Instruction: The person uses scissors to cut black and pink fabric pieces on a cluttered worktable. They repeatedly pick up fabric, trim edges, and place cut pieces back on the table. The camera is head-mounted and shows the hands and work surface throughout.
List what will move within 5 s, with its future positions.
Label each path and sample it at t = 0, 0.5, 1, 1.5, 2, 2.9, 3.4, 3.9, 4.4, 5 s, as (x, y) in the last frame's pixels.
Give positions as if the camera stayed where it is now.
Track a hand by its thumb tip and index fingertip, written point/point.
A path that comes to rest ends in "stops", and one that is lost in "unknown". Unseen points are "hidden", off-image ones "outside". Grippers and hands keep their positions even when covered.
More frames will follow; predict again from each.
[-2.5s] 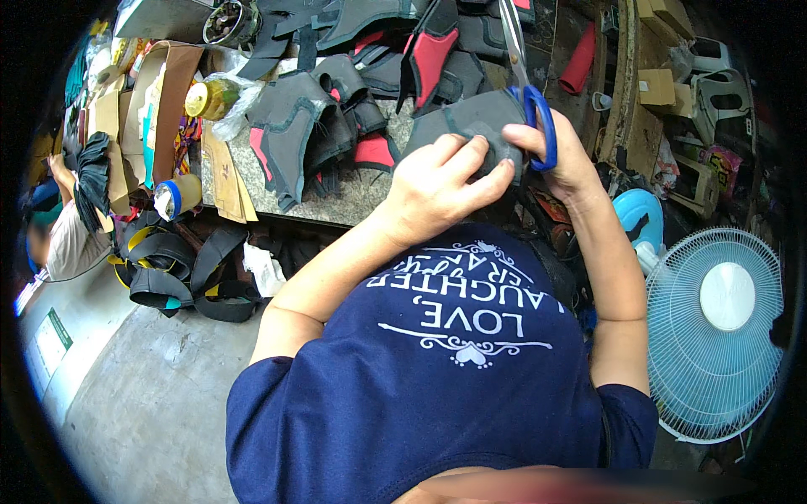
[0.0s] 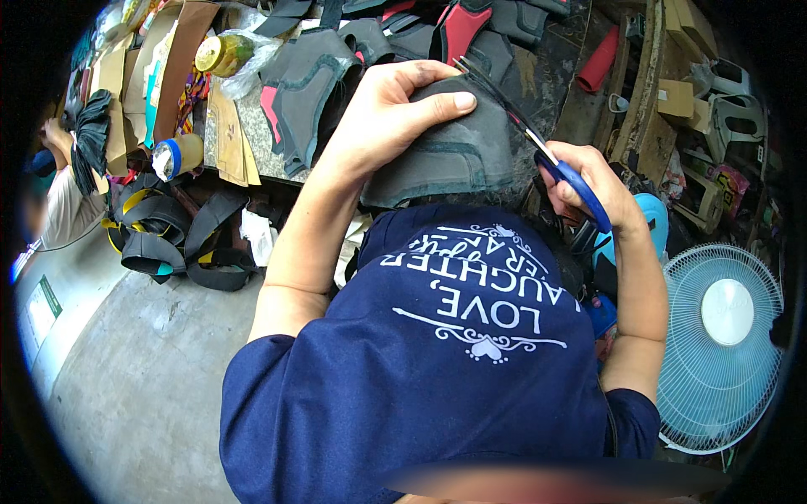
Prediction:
blue-handled scissors: (536, 141) (529, 141) (532, 106) (556, 99) (566, 74) (512, 46) (511, 52) (528, 61) (529, 59) (533, 111)
dark gray fabric piece: (448, 151) (443, 163) (296, 55) (263, 71) stops
pink and gray fabric piece: (463, 25) (463, 25) (463, 25) (463, 25) (478, 35) (425, 49) (427, 59) (428, 87) (437, 100) (412, 105)
left hand: (472, 101)/(469, 88) (476, 115)/(474, 100) (382, 92)/(330, 31) (333, 48)/(269, 16) (469, 31)/(458, 16) (418, 59)/(407, 37) (419, 65)/(407, 38) (396, 91)/(400, 68) (421, 104)/(412, 67) (395, 94)/(388, 66)
right hand: (547, 189)/(556, 188) (538, 182)/(553, 183) (529, 135)/(534, 147) (551, 114)/(550, 134) (570, 95)/(557, 112) (513, 64)/(533, 81) (514, 76)/(535, 87) (557, 91)/(526, 112) (512, 116)/(515, 110) (535, 145)/(547, 153)

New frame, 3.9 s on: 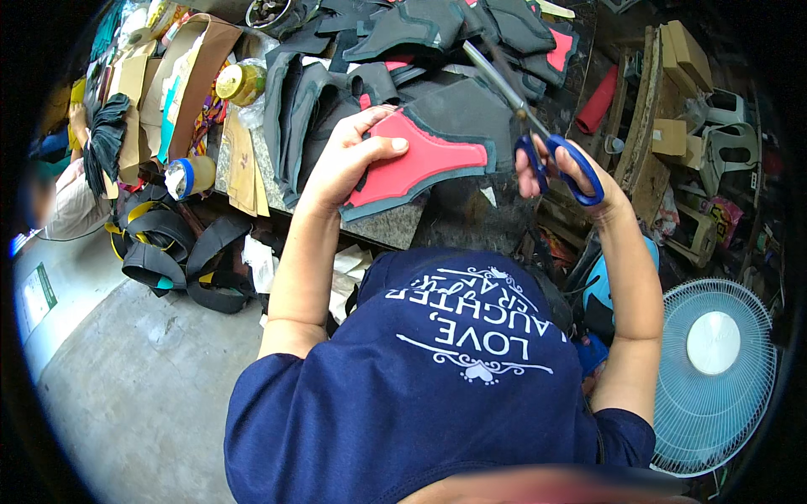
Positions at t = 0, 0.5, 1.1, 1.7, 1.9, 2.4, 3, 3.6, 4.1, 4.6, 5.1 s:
blue-handled scissors: (527, 120) (528, 117) (529, 165) (530, 167) (523, 166) (545, 151) (550, 131) (485, 44) (550, 44) (534, 145) (535, 177)
pink and gray fabric piece: (435, 141) (443, 155) (418, 160) (416, 166) (417, 165) (264, 96) (273, 93) stops
dark gray fabric piece: (411, 28) (411, 28) (411, 28) (411, 28) (411, 28) (411, 28) (411, 28) (422, 17) (508, 95) (459, 173) (431, 184)
left hand: (405, 144)/(410, 120) (428, 157)/(421, 120) (405, 147)/(399, 117) (406, 152)/(400, 121) (408, 151)/(402, 121) (299, 98)/(231, 78) (422, 80)/(391, 21) (441, 38)/(428, 14) (524, 153)/(516, 85) (477, 127)/(481, 115) (466, 132)/(470, 125)
right hand: (551, 151)/(523, 167) (509, 171)/(513, 164) (529, 198)/(540, 204) (528, 201)/(540, 205) (524, 195)/(533, 204) (550, 165)/(536, 182) (553, 147)/(539, 168) (486, 48)/(487, 82) (517, 79)/(523, 67) (536, 180)/(530, 183) (539, 217)/(552, 218)

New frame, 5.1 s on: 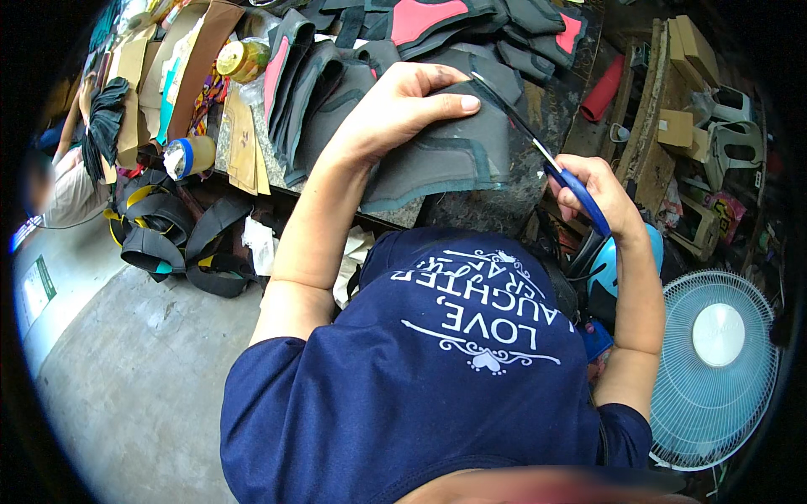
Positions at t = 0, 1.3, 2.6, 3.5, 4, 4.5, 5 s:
blue-handled scissors: (545, 154) (520, 160) (592, 75) (531, 164) stops
dark gray fabric piece: (441, 151) (351, 134) (302, 76) stops
dark gray fabric piece: (470, 77) (470, 77) (490, 120) (451, 152) (452, 145) (449, 154) (448, 156)
left hand: (477, 104)/(479, 99) (355, 92)/(349, 78) (398, 59)/(391, 14) (465, 130)/(452, 109) (469, 117)/(455, 106) (471, 117)/(468, 108) (472, 119)/(469, 111)
right hand: (549, 195)/(561, 196) (519, 201)/(525, 190) (556, 112)/(561, 92) (544, 182)/(548, 207) (551, 198)/(544, 207) (546, 202)/(543, 201) (556, 206)/(544, 206)

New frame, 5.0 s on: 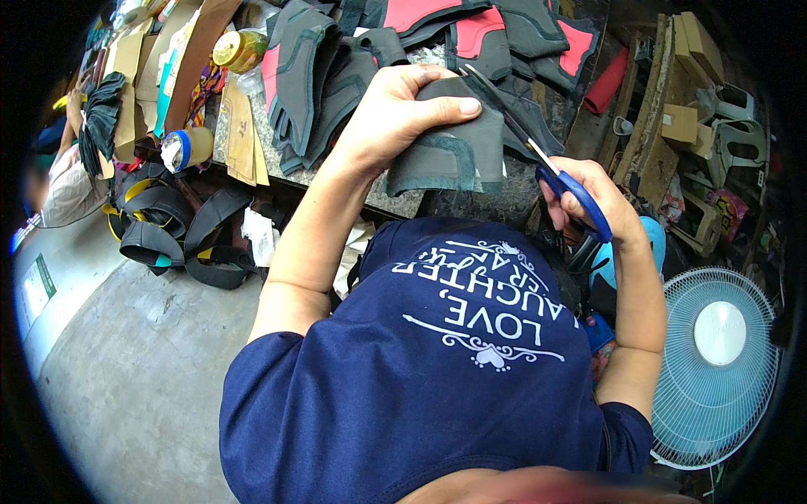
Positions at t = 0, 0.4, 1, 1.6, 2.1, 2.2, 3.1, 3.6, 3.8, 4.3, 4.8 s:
blue-handled scissors: (540, 152) (539, 149) (537, 152) (532, 154) (570, 116) (577, 122) (573, 128) (533, 142) (515, 140) (534, 77) (553, 93)
dark gray fabric piece: (451, 145) (452, 145) (453, 143) (452, 160) (310, 36) (314, 34) (280, 52) stops
pink and gray fabric piece: (527, 120) (527, 120) (527, 120) (527, 120) (527, 120) (527, 120) (516, 135) (459, 137) (461, 144) (499, 128) (484, 138)
left hand: (476, 108)/(473, 100) (475, 107)/(474, 99) (476, 104)/(476, 101) (488, 117)/(485, 112) (338, 36)/(295, 9) (334, 34)/(285, 9) (486, 131)/(481, 95) (451, 100)/(445, 66) (451, 107)/(446, 73) (503, 113)/(489, 79) (503, 107)/(495, 89)
right hand: (563, 198)/(549, 198) (560, 196)/(554, 199) (553, 200)/(551, 199) (528, 188)/(540, 193) (562, 146)/(562, 158) (567, 147)/(568, 156) (561, 155)/(561, 161) (542, 156)/(543, 182) (531, 157)/(538, 187) (516, 121)/(513, 107) (532, 144)/(536, 131)

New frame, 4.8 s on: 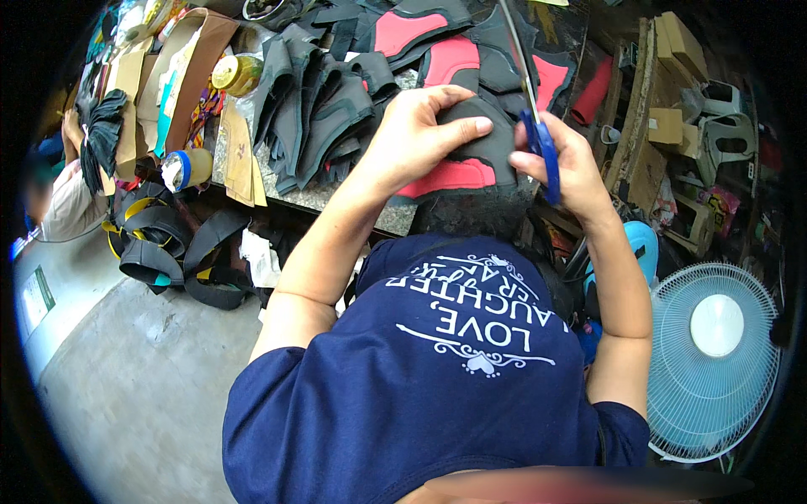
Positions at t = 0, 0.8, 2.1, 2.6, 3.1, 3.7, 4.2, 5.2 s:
blue-handled scissors: (532, 107) (523, 152) (523, 160) (541, 143) (553, 150) (560, 148) (559, 137) (548, 143)
pink and gray fabric piece: (467, 154) (434, 148) (436, 159) (380, 145) (290, 94) (286, 60) (272, 95) (272, 95)
pink and gray fabric piece: (451, 63) (451, 63) (451, 63) (451, 63) (451, 63) (451, 63) (462, 54) (469, 69)
left hand: (486, 123)/(478, 107) (460, 111)/(457, 99) (461, 121)/(458, 111) (372, 99)/(356, 77) (353, 72)/(281, 39) (340, 64)/(259, 41) (457, 85)/(464, 70) (476, 105)/(474, 88)
right hand: (514, 158)/(519, 144) (527, 190)/(540, 190) (526, 200)/(542, 199) (532, 177)/(538, 184) (545, 175)/(548, 186) (550, 168)/(554, 180) (553, 156)/(552, 172) (567, 156)/(538, 192)

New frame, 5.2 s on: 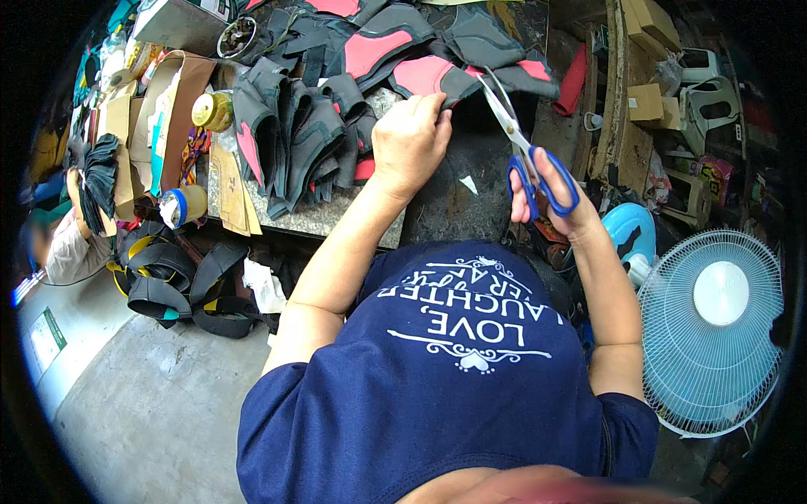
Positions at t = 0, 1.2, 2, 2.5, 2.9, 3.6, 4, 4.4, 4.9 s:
blue-handled scissors: (518, 139) (503, 166) (502, 166) (496, 171) (521, 147) (549, 144) (511, 71) outside outside
pink and gray fabric piece: (431, 79) (417, 162) (410, 173) (415, 185) (255, 137) (270, 111) (247, 106) (261, 127) (261, 102)
pink and gray fabric piece: (382, 45) (382, 45) (382, 45) (382, 45) (382, 45) (382, 45) (382, 45) (390, 40) (416, 40)
left hand: (444, 113)/(439, 97) (437, 117)/(441, 112) (434, 126)/(435, 121) (441, 138)/(439, 134) (224, 94)/(182, 93) (265, 94)/(249, 86) (253, 110)/(220, 99) (334, 96)/(273, 73) (309, 95)/(244, 77)
right hand: (538, 148)/(516, 188) (525, 196)/(513, 199) (506, 204)/(522, 205) (495, 202)/(511, 205) (514, 174)/(519, 182) (540, 168)/(541, 181) (502, 93)/(511, 102) (427, 30)/(456, 19) (471, 19)/(478, 12)

